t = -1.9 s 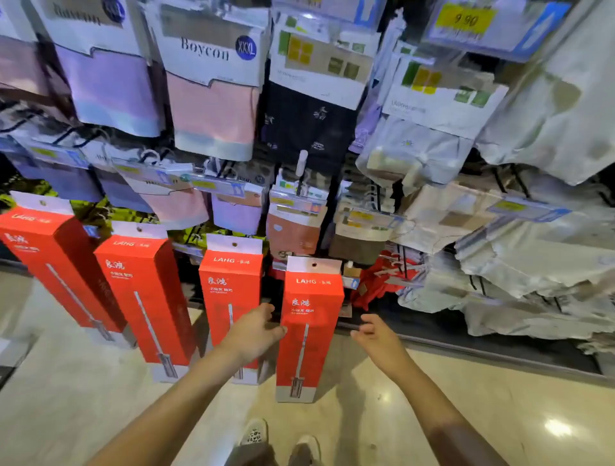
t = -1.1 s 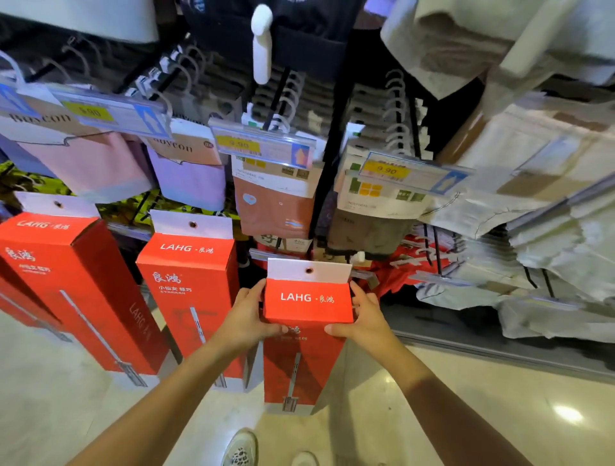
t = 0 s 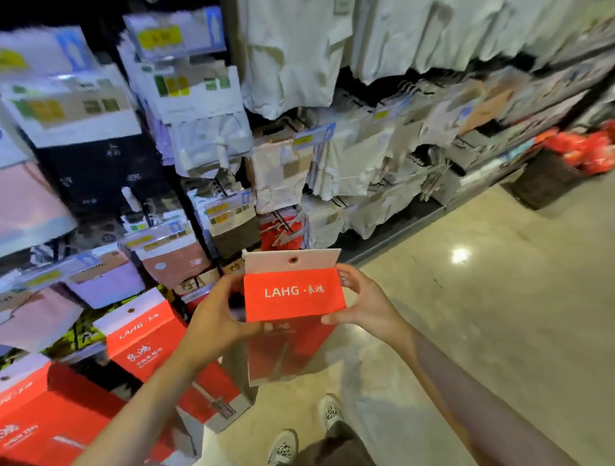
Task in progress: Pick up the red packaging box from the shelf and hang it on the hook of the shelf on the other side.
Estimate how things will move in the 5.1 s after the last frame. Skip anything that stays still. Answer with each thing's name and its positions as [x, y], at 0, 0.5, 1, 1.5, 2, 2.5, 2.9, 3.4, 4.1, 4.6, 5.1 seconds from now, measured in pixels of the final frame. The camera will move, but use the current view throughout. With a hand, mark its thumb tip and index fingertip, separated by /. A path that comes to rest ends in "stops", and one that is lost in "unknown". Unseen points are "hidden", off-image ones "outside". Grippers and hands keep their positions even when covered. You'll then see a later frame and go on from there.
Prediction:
tall red mop box: [291, 321] [520, 427] hidden hidden hidden hidden hidden hidden hidden hidden hidden
left hand: [272, 325]/[255, 271] [526, 428]/[516, 284] unknown
right hand: [321, 325]/[326, 271] [566, 443]/[610, 357] unknown

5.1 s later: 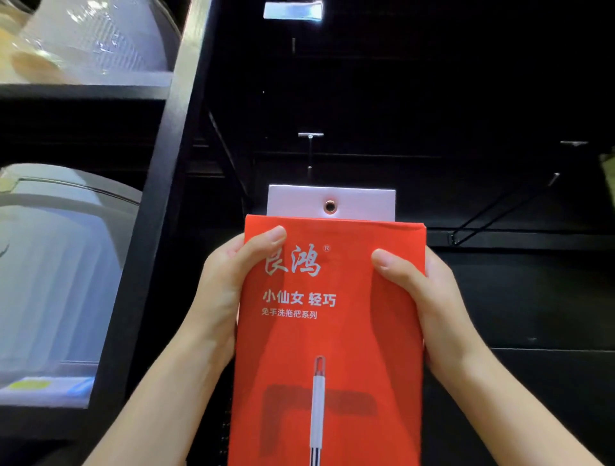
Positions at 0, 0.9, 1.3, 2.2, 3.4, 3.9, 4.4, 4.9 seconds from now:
tall red mop box: [329, 356] [310, 277] [307, 271] [307, 284] [308, 314] [305, 314] [307, 317] [306, 324]
left hand: [289, 243]/[303, 246] [279, 186]/[283, 184] [280, 184]/[284, 183] [280, 191]/[288, 197] [284, 206]/[288, 218] [289, 214]/[284, 218] [289, 228]/[285, 231] [289, 238]/[287, 242]
right hand: [377, 261]/[360, 241] [349, 199]/[341, 182] [344, 197]/[336, 181] [339, 203]/[330, 196] [334, 216]/[324, 220] [327, 230]/[321, 231] [326, 243]/[322, 241] [324, 249]/[320, 248]

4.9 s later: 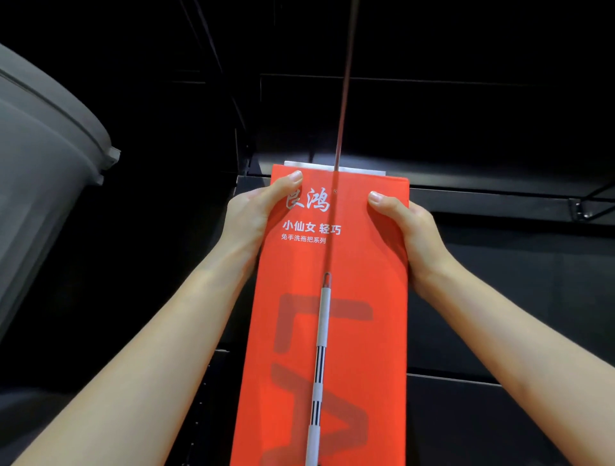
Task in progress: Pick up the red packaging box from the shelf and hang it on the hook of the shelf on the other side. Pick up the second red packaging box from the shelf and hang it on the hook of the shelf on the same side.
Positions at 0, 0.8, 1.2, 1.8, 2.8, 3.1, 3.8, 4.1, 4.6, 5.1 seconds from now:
tall red mop box: [327, 336] [321, 341] [322, 351] [315, 421] [331, 452] hidden hidden hidden hidden hidden
left hand: [305, 178]/[300, 192] [305, 202]/[304, 218] [303, 205]/[305, 219] [274, 400]/[269, 380] outside/[282, 423] unknown
right hand: [368, 199]/[357, 206] [357, 218]/[352, 221] [362, 219]/[356, 225] [357, 428]/[361, 396] outside unknown

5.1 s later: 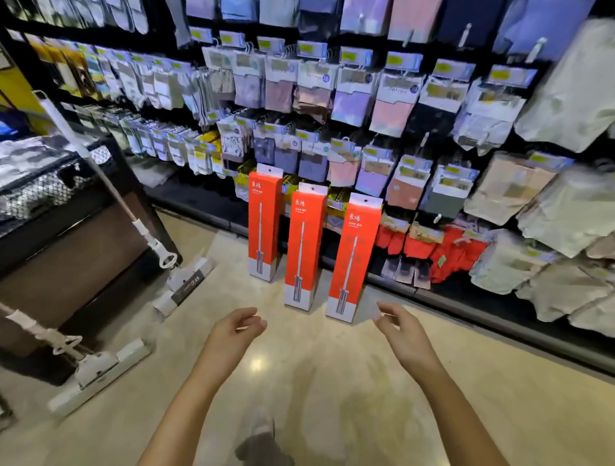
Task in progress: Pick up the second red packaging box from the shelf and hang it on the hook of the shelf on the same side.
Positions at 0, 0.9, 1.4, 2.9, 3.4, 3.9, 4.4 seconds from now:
tall red mop box: [354, 258] [354, 258] [354, 258] [369, 252] [416, 241] [503, 342] outside
left hand: [263, 320]/[260, 309] [342, 190]/[335, 198] [348, 207]/[341, 203] [360, 203]/[369, 188] [408, 169]/[435, 148] [522, 233]/[602, 220] unknown
right hand: [375, 316]/[372, 305] [384, 219]/[385, 219] [374, 211]/[384, 213] [379, 215]/[396, 205] [424, 195]/[465, 183] [533, 289]/outside unknown

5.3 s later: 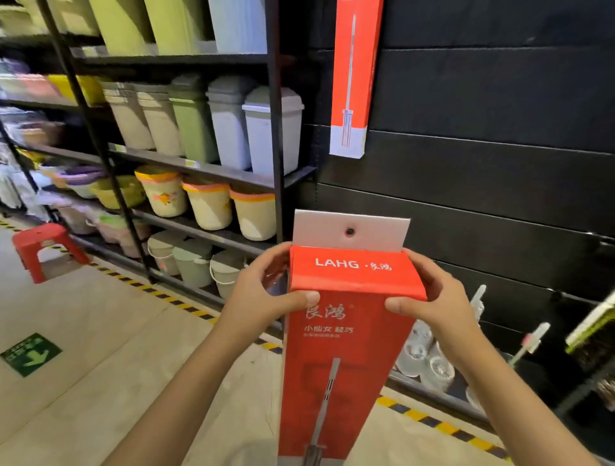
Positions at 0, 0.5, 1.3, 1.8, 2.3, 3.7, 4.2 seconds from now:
tall red mop box: [336, 360] [327, 199] [304, 100] [319, 45] [326, 20] outside outside
left hand: [320, 297]/[305, 245] [313, 162]/[307, 140] [296, 63]/[302, 52] outside outside outside outside
right hand: [390, 310]/[395, 252] [355, 169]/[365, 146] [327, 66]/[339, 56] outside outside outside outside

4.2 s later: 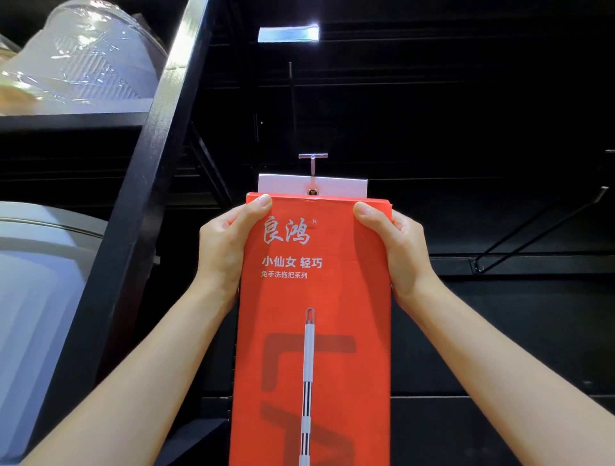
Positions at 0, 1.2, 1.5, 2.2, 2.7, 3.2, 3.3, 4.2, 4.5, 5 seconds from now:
tall red mop box: [312, 341] [316, 359] [319, 365] [316, 376] [319, 383] [315, 395] [315, 401] [318, 449] outside outside
left hand: [270, 199]/[281, 217] [281, 231]/[287, 252] [285, 244]/[288, 262] [286, 262]/[289, 278] [288, 263]/[291, 279] [283, 291]/[296, 299] [283, 320]/[293, 324] [279, 435]/[289, 426] outside unknown
right hand: [354, 206]/[347, 216] [343, 237]/[339, 251] [339, 247]/[337, 258] [336, 265]/[335, 270] [339, 264]/[339, 278] [343, 294]/[342, 289] [348, 330]/[349, 318] [342, 448]/[341, 421] outside unknown

